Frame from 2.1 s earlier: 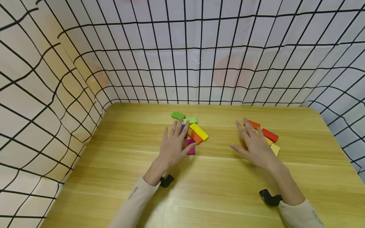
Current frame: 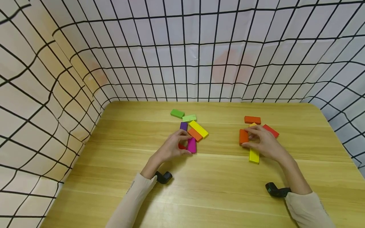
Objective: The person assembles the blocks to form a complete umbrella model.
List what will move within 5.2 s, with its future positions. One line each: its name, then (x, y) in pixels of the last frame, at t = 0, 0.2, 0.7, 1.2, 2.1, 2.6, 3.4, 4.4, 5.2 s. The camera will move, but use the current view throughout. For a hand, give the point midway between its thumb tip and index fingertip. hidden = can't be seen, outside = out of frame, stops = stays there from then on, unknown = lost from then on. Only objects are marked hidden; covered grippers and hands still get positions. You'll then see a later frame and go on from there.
magenta block: (192, 146) (195, 145) (208, 142) (215, 139) stops
red-orange block: (244, 137) (239, 139) (226, 148) (225, 154) (220, 153) stops
left hand: (194, 146) (198, 146) (211, 141) (218, 138) (217, 138) (217, 138) (217, 139) (218, 150) (218, 150)
right hand: (245, 137) (240, 140) (226, 149) (225, 153) (224, 153) (222, 152) (222, 153) (247, 146) (250, 154)

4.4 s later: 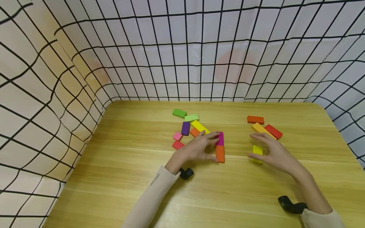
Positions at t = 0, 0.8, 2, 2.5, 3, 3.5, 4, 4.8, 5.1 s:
short bright yellow block: (258, 153) (254, 154) (230, 163) (225, 170) (224, 171) (222, 171) stops
right hand: (250, 146) (254, 154) (231, 163) (225, 170) (224, 171) (223, 171) (223, 171) (248, 140) (263, 130)

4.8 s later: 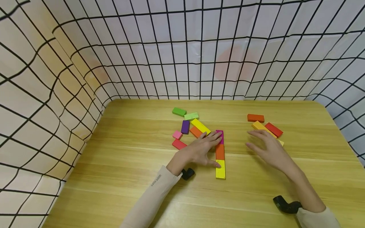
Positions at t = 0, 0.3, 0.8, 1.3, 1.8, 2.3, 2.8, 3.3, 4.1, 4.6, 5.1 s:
long amber block: (262, 129) (262, 130) (260, 132) (248, 131) (236, 131) stops
light orange block: (196, 132) (196, 132) (196, 132) (196, 132) (196, 132) (196, 132) (196, 132) (196, 132) (201, 138) (198, 139) (199, 142)
left hand: (224, 151) (224, 152) (224, 154) (224, 154) (226, 155) (228, 155) (228, 155) (217, 138) (207, 130) stops
right hand: (248, 138) (263, 129) (261, 132) (251, 130) (238, 130) (237, 131) (236, 130) (229, 142) (228, 148) unknown

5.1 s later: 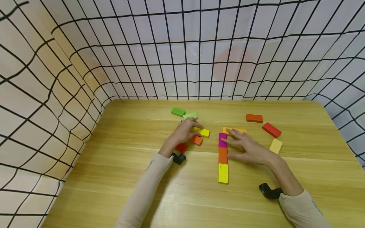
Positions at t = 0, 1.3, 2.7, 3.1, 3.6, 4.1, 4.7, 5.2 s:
long bright yellow block: (202, 132) (214, 129) stops
red block: (271, 130) (271, 130) (271, 130) (271, 130) (271, 130) (271, 130) (276, 130) (263, 132)
left hand: (205, 131) (217, 128) (216, 129) (216, 129) (223, 132) (232, 151) unknown
right hand: (227, 148) (227, 148) (227, 148) (227, 149) (228, 146) (261, 126) (275, 128) (261, 131)

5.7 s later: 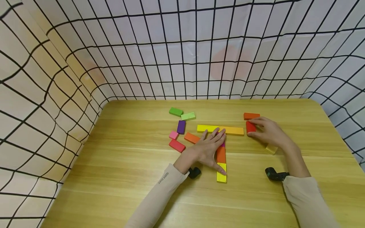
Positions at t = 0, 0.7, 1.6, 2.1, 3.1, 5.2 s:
dark orange block: (252, 116) (252, 116) (250, 115) (252, 115) (246, 112) (237, 113)
right hand: (250, 128) (246, 125) (248, 122) (255, 115) (248, 111) (240, 113)

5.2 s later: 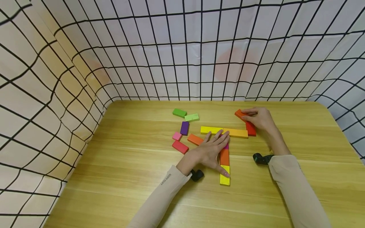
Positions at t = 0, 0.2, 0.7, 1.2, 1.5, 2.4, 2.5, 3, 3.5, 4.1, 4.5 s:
pale yellow block: (278, 149) (278, 149) (278, 149) (278, 149) (278, 149) (271, 143) (270, 141) (268, 142) (268, 141) (258, 118) (242, 106)
right hand: (244, 114) (244, 115) (244, 114) (261, 118) (273, 131) (273, 144) (272, 142) (269, 142) (268, 142) (260, 119) (244, 106)

